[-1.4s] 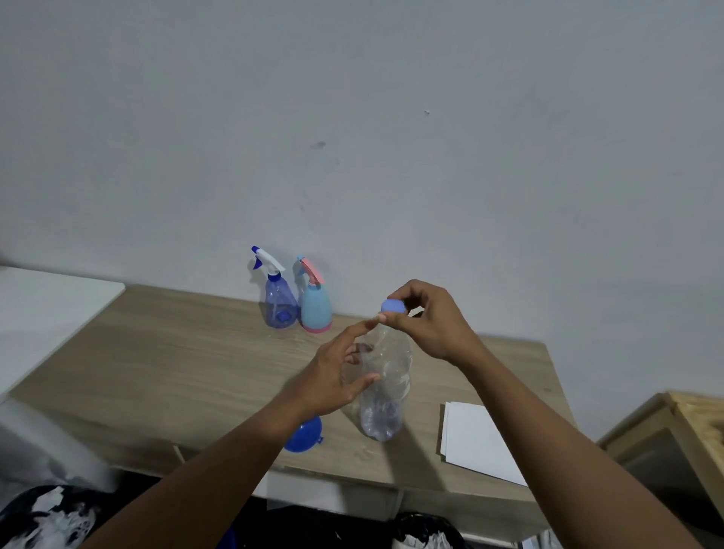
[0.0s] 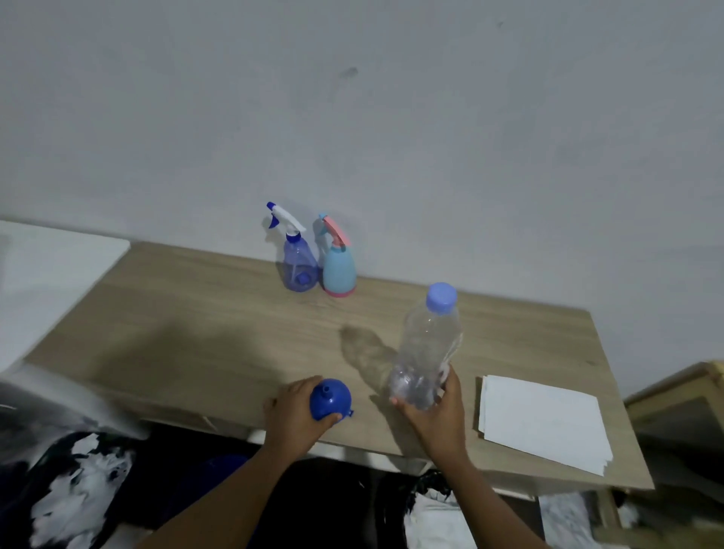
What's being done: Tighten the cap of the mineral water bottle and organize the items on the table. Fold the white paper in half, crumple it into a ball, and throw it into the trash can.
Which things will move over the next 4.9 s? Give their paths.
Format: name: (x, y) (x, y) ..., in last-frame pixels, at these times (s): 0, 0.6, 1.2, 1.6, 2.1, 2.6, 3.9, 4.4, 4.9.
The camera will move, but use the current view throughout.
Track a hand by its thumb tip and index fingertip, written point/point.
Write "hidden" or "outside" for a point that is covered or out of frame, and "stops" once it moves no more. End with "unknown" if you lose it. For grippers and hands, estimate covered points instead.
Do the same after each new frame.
clear plastic water bottle with blue cap: (427, 349) (426, 243) (416, 236) stops
blue funnel: (331, 400) (370, 294) stops
white paper sheet: (543, 421) (543, 421) (543, 421) (543, 421) (543, 421) (553, 419) (295, 357) (243, 307) (249, 307)
left hand: (344, 412)/(322, 378) (374, 302)/(361, 281) (377, 301)/(369, 275) (401, 358)/(392, 338) (491, 393)/(485, 377) (494, 397)/(494, 394) (260, 359)/(269, 334) (218, 317)/(215, 297) (239, 318)/(242, 302)
right hand: (391, 400)/(430, 361) (393, 297)/(421, 278) (392, 289)/(432, 268) (471, 367)/(502, 341) (588, 427)/(598, 405) (588, 430)/(591, 402) (341, 372)/(341, 345) (281, 310)/(283, 289) (258, 316)/(269, 294)

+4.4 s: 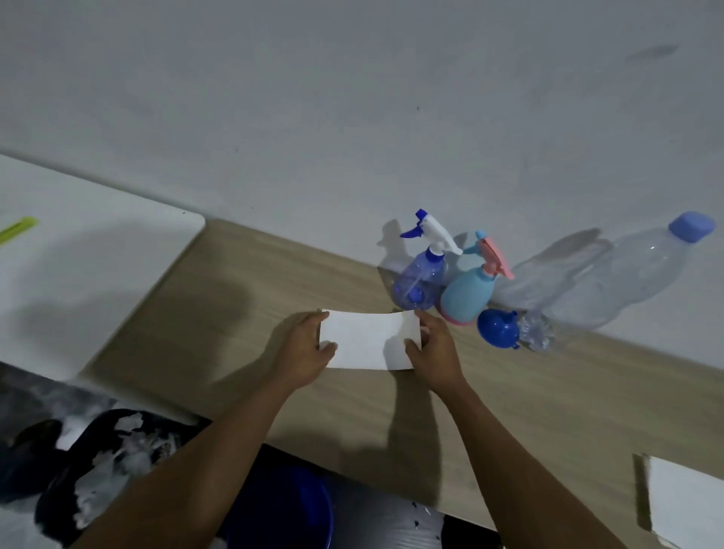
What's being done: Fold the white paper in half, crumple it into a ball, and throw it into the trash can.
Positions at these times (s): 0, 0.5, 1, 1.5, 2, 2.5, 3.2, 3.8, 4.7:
white paper sheet: (370, 340) (367, 334) (442, 362) (564, 428) (589, 503) (499, 486) (369, 356) (375, 366) outside
left hand: (331, 343)/(324, 314) (354, 346)/(346, 319) (430, 373)/(420, 338) (543, 436)/(536, 394) (569, 512)/(547, 455) (481, 499)/(455, 467) (358, 368)/(351, 332) (330, 369)/(341, 362) outside
right hand: (407, 343)/(408, 316) (370, 341)/(380, 313) (444, 371)/(453, 339) (569, 441)/(570, 405) (598, 519)/(590, 470) (507, 505)/(508, 464) (378, 366)/(385, 334) (414, 379)/(404, 354) outside

